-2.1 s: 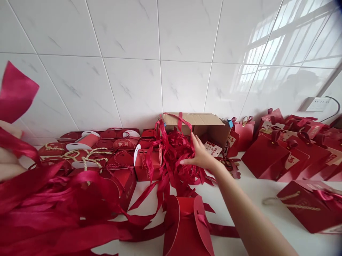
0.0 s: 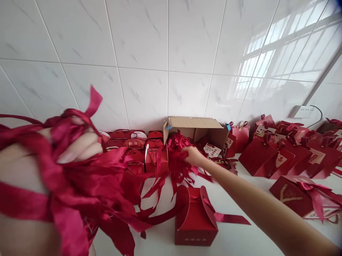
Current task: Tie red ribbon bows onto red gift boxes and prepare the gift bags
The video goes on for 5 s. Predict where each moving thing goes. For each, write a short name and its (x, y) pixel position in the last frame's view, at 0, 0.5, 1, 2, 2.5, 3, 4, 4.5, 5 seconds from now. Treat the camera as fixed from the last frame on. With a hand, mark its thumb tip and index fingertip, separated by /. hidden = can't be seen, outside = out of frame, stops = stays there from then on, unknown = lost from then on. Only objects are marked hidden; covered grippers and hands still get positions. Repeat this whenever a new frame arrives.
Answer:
bunch of red satin ribbons: hidden (156, 159) (189, 158) (185, 144) (181, 146) (191, 148) (190, 148) (186, 143) (181, 145)
right hand: (183, 159)/(180, 157) (149, 134)/(149, 135) (208, 171)/(206, 168) (219, 162)/(215, 167) (216, 164)/(215, 170) (219, 171)/(214, 169) (218, 171)/(214, 170) (218, 171)/(214, 170) (217, 170)/(214, 167)

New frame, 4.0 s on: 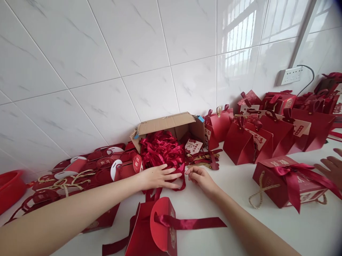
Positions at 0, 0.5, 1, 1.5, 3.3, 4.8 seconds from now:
bunch of red satin ribbons: (162, 155) (160, 150) (162, 150) (160, 152) (162, 151) (139, 169)
left hand: (165, 180)/(178, 187) (168, 155)/(171, 157) (162, 143)/(160, 139) (161, 138)/(159, 135) (159, 141)/(157, 139) (112, 229)/(127, 201)
right hand: (190, 175)/(187, 175) (190, 175)/(187, 174) (190, 173)/(188, 171) (189, 174)/(189, 172) (189, 174)/(188, 173) (182, 207)/(178, 198)

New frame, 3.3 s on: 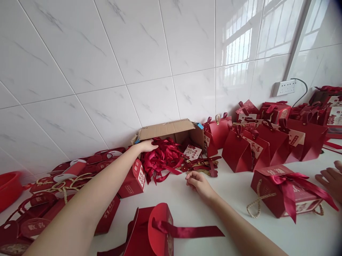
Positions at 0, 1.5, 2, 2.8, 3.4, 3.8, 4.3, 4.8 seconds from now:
bunch of red satin ribbons: (162, 156) (135, 177) stops
small red gift box with rounded flaps: (151, 233) (151, 233) (151, 233) (151, 233) (151, 233) (151, 233) (151, 233) outside
single wide red satin ribbon: (163, 227) (163, 227) outside (140, 227) (146, 225) (143, 227) (127, 241) outside
left hand: (160, 146)/(158, 144) (110, 233)/(126, 206) (72, 233)/(73, 241) (123, 223)/(126, 224) (115, 245)/outside (81, 250)/outside (51, 208)/(62, 225) (39, 207)/(62, 190)
right hand: (188, 180)/(187, 179) (181, 213)/(177, 204) (134, 206)/(165, 215) (166, 180)/(171, 193) (193, 192)/(196, 191) (199, 189)/(201, 184) (193, 185)/(194, 188) (110, 200)/(127, 200)

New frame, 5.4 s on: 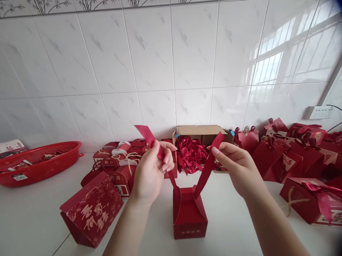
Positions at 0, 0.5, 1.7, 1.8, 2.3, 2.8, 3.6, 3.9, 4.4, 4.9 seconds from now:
small red gift box with rounded flaps: (189, 213) (190, 218) (192, 222) (193, 221) (196, 223) (203, 222) (201, 216) stops
single wide red satin ribbon: (198, 191) (200, 193) (202, 196) (203, 195) (205, 197) (212, 197) (210, 191) (206, 163) (195, 168) (194, 163)
left hand: (161, 141)/(175, 150) (169, 143)/(183, 153) (167, 147)/(166, 162) (169, 147)/(171, 160) (171, 145)/(170, 146) (180, 148)/(177, 150) (175, 145)/(175, 146) (202, 166)/(199, 167) (191, 163)/(190, 152) (189, 155)/(180, 137)
right hand: (213, 149)/(211, 155) (217, 150)/(215, 154) (225, 149)/(227, 157) (225, 149)/(228, 158) (226, 149)/(224, 150) (230, 146)/(232, 151) (232, 144)/(229, 147) (213, 156)/(205, 151) (207, 167)/(197, 170) (211, 169)/(198, 163)

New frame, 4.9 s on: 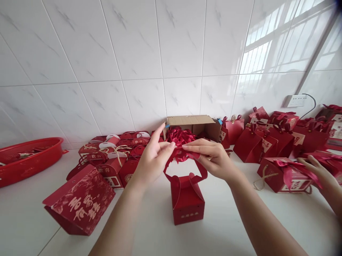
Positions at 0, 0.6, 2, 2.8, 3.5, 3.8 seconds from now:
small red gift box with rounded flaps: (188, 200) (184, 203) (186, 204) (189, 206) (190, 208) (191, 212)
single wide red satin ribbon: (180, 151) (182, 186) (185, 191) (187, 194) stops
left hand: (174, 143)/(166, 126) (129, 196)/(136, 179) (178, 193)/(179, 193) (180, 197)/(177, 199) (171, 189)/(162, 199) (188, 192)/(179, 186)
right hand: (195, 155)/(183, 150) (240, 184)/(244, 192) (199, 199)/(201, 191) (202, 201)/(210, 197) (209, 190)/(217, 202) (209, 181)/(215, 194)

